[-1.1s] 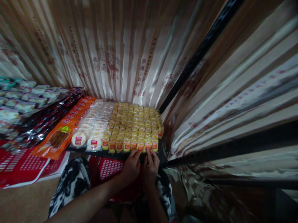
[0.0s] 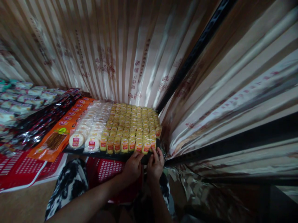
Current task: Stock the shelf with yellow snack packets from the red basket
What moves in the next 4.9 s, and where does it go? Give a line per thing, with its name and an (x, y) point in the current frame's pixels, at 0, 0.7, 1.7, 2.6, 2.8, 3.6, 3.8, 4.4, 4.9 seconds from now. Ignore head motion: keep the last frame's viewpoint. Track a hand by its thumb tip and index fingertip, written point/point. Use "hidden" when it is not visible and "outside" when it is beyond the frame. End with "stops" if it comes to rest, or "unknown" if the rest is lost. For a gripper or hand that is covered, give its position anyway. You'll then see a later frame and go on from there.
yellow snack packet with red label: (125, 146) (125, 146) (125, 146) (125, 146) (125, 146) (123, 147) (126, 147) (165, 130) (163, 134)
left hand: (139, 163)/(146, 155) (142, 162)/(147, 152) (141, 163)/(147, 154) (120, 156)/(120, 144) (120, 151)/(120, 140) (121, 148)/(120, 140) (124, 149)/(126, 139) (163, 130)/(167, 126) (160, 133)/(163, 132)
right hand: (153, 155)/(152, 148) (153, 149)/(152, 146) (152, 147)/(151, 145) (126, 155)/(128, 148) (125, 156)/(127, 148) (128, 156)/(128, 150) (130, 157)/(132, 150) (151, 150)/(154, 143) (151, 150)/(154, 143)

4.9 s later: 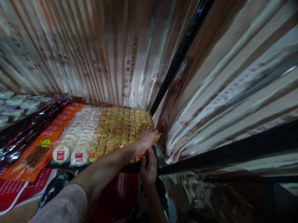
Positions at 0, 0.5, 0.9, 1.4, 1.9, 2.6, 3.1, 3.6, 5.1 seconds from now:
yellow snack packet with red label: (140, 152) (140, 152) (140, 152) (140, 152) (140, 152) (145, 153) (150, 140) (157, 142) (155, 146)
left hand: (154, 137)/(157, 135) (155, 136)/(156, 135) (154, 137)/(156, 135) (134, 177)/(141, 169) (128, 169)/(134, 164) (139, 160)/(137, 148) (149, 140)/(149, 134) (157, 144)/(157, 139) (145, 167)/(145, 158)
right hand: (145, 157)/(148, 148) (150, 153)/(152, 146) (151, 154)/(152, 146) (140, 161)/(145, 155) (137, 160)/(144, 153) (146, 164)/(148, 158) (146, 161)/(150, 152) (143, 162)/(149, 153) (151, 163)/(153, 151)

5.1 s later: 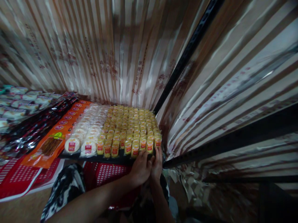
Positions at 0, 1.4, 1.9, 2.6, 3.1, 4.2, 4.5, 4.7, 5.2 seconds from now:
yellow snack packet with red label: (135, 149) (135, 149) (134, 149) (143, 148) (145, 149) stops
left hand: (149, 161)/(149, 153) (143, 162)/(147, 155) (131, 167)/(133, 154) (139, 164)/(142, 153) (139, 164)/(143, 153) (121, 167)/(124, 154) (111, 165)/(112, 153) (111, 165)/(113, 153) (113, 164)/(113, 151)
right hand: (154, 158)/(156, 147) (150, 157)/(150, 150) (135, 156)/(138, 150) (144, 155)/(147, 148) (144, 155)/(149, 148) (130, 160)/(128, 154) (119, 161)/(118, 152) (119, 160)/(117, 151) (119, 157)/(120, 148)

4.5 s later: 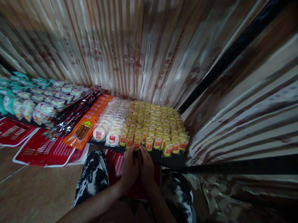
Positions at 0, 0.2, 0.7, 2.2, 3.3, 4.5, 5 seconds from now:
yellow snack packet with red label: (137, 143) (136, 142) (138, 144) (160, 148) (161, 147) stops
left hand: (133, 158)/(135, 147) (134, 158)/(136, 147) (135, 157)/(135, 145) (158, 160)/(159, 150) (159, 161)/(163, 150) (147, 157)/(149, 146) (148, 157)/(150, 145)
right hand: (141, 156)/(140, 147) (141, 155)/(139, 146) (142, 152)/(142, 144) (169, 159)/(171, 152) (169, 154)/(177, 147) (154, 158)/(152, 149) (160, 158)/(158, 149)

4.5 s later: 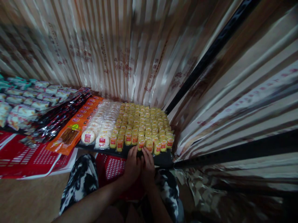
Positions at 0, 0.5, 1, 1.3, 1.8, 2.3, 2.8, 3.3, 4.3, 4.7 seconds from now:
yellow snack packet with red label: (120, 145) (120, 145) (120, 145) (121, 143) (121, 145) (132, 144) (134, 142) stops
left hand: (137, 157)/(138, 146) (138, 157)/(139, 145) (125, 159)/(126, 146) (117, 158)/(119, 146) (117, 158)/(118, 146) (128, 157)/(129, 145) (130, 156)/(131, 144) (130, 155)/(132, 144) (131, 153)/(133, 144) (123, 151)/(125, 144)
right hand: (143, 157)/(142, 149) (149, 156)/(147, 149) (135, 157)/(133, 149) (125, 150)/(123, 143) (125, 150)/(124, 143) (135, 153)/(135, 145) (135, 156)/(135, 146) (135, 157)/(136, 146) (134, 159)/(133, 149) (129, 156)/(129, 148)

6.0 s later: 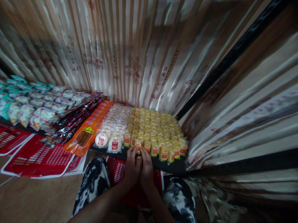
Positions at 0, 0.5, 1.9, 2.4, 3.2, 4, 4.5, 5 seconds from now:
left hand: (138, 157)/(137, 148) (138, 154)/(139, 147) (138, 154)/(141, 148) (138, 154)/(141, 148) (152, 156)/(157, 147) stops
right hand: (142, 158)/(140, 149) (146, 161)/(144, 152) (165, 165)/(163, 157) (165, 164)/(164, 155) (176, 148)/(185, 146) (178, 152)/(185, 146) (181, 152)/(184, 146) (173, 155)/(186, 151)

